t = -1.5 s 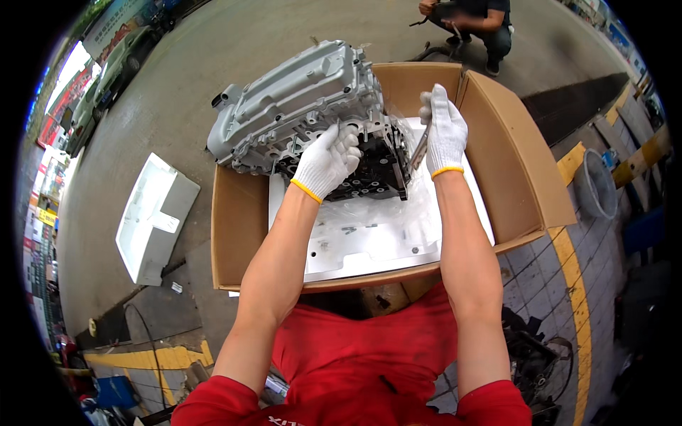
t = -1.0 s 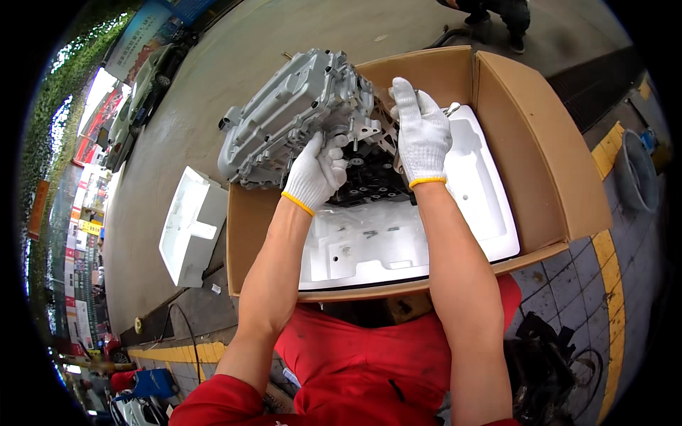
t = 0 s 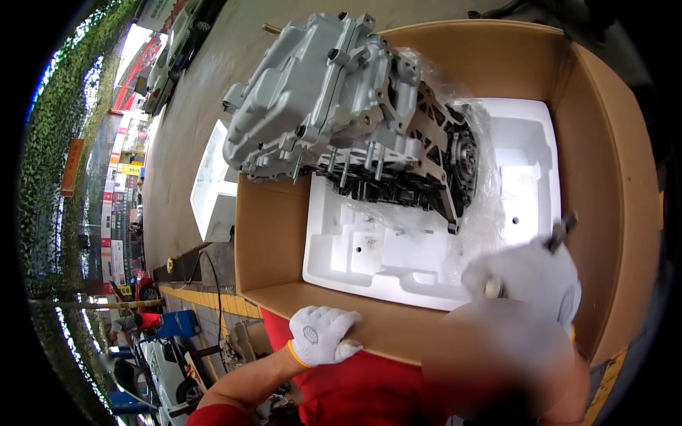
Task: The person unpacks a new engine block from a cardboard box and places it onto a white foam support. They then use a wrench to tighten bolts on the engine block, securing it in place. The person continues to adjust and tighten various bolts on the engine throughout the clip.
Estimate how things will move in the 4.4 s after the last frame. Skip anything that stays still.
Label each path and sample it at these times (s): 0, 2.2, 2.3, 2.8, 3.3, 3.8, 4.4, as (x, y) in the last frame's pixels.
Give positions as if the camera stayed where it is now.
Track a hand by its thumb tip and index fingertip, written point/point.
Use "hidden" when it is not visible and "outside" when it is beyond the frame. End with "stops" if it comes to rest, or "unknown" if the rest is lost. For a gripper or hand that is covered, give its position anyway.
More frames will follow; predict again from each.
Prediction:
silver locking pliers: (538, 256) (374, 238) (362, 238) (278, 252) (272, 264) (294, 254) (413, 297)
left hand: (364, 340)/(354, 319) (374, 269)/(398, 219) (364, 263)/(387, 220) (278, 245)/(288, 227) (276, 253)/(290, 241) (294, 238)/(301, 226) (389, 273)/(403, 249)
right hand: (471, 290)/(481, 295) (360, 236)/(370, 222) (342, 234)/(358, 218) (352, 170)/(364, 166) (364, 155)/(375, 167) (315, 257)/(355, 205) (405, 321)/(431, 293)

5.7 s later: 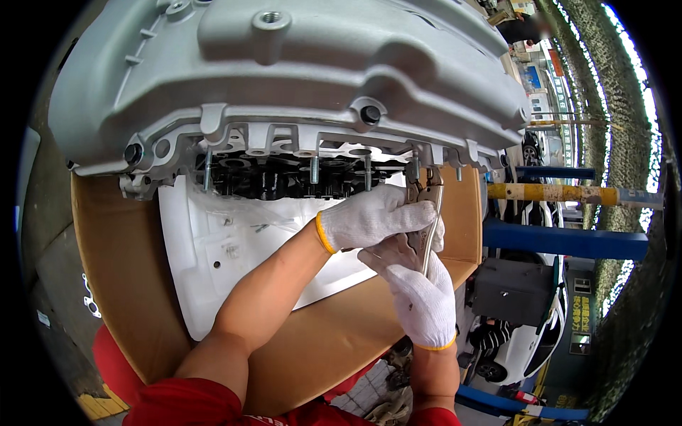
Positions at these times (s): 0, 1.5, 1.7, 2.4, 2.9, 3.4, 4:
silver locking pliers: (425, 216) (426, 202) (428, 199) (440, 191) (444, 187) (456, 187) (454, 186)
left hand: (436, 208)/(436, 234) (449, 216)/(428, 221) (447, 208)/(428, 217) (463, 196)/(448, 215) (461, 177)/(461, 184) (467, 175)/(453, 180) (474, 181)/(471, 195)
right hand: (396, 279)/(387, 249) (405, 253)/(405, 226) (404, 251)/(411, 214) (424, 236)/(466, 210) (399, 235)/(469, 193) (441, 210)/(494, 192) (461, 207)/(498, 185)

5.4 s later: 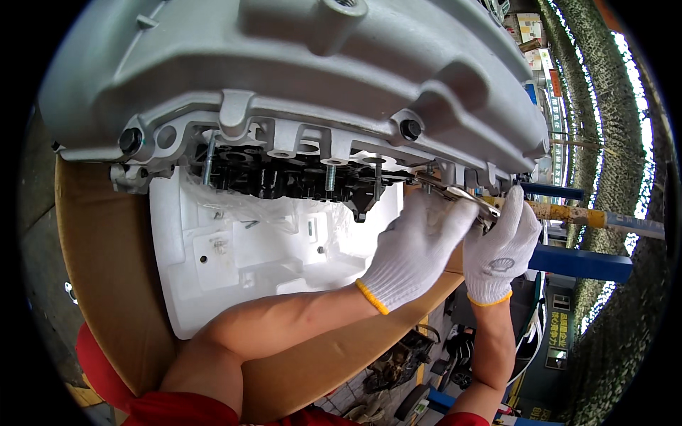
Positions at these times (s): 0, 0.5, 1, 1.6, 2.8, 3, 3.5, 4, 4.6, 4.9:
silver locking pliers: (460, 198) (448, 196) (454, 197) (454, 196) (446, 193) (449, 194) (442, 193) (448, 194) stops
left hand: (459, 203)/(451, 211) (427, 189)/(439, 209) (430, 188)/(439, 206) (430, 189)/(435, 202) (421, 184)/(439, 206) (422, 186)/(435, 207) (425, 188)/(436, 203) (426, 186)/(436, 200) (429, 189)/(433, 199) (430, 187)/(430, 199)
right hand: (484, 215)/(514, 183) (449, 211)/(483, 192) (463, 211)/(492, 191) (468, 211)/(499, 195) (426, 202)/(462, 194) (447, 206)/(480, 195) (428, 207)/(458, 199) (451, 208)/(479, 195) (440, 208)/(468, 197) (462, 207)/(489, 196)

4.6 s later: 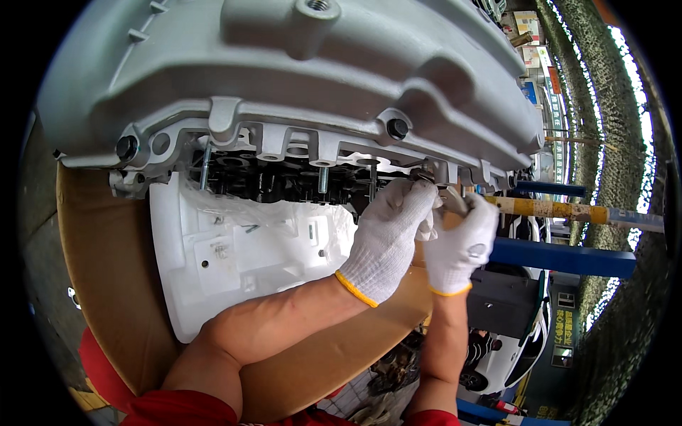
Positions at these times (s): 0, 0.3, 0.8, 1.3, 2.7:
left hand: (423, 187)/(428, 198) (423, 186)/(424, 198) (427, 186)/(423, 197) (415, 184)/(431, 196) (406, 181)/(429, 195)
right hand: (436, 207)/(464, 195) (458, 205)/(485, 193) (452, 206)/(477, 193) (416, 205)/(453, 194) (465, 204)/(487, 196)

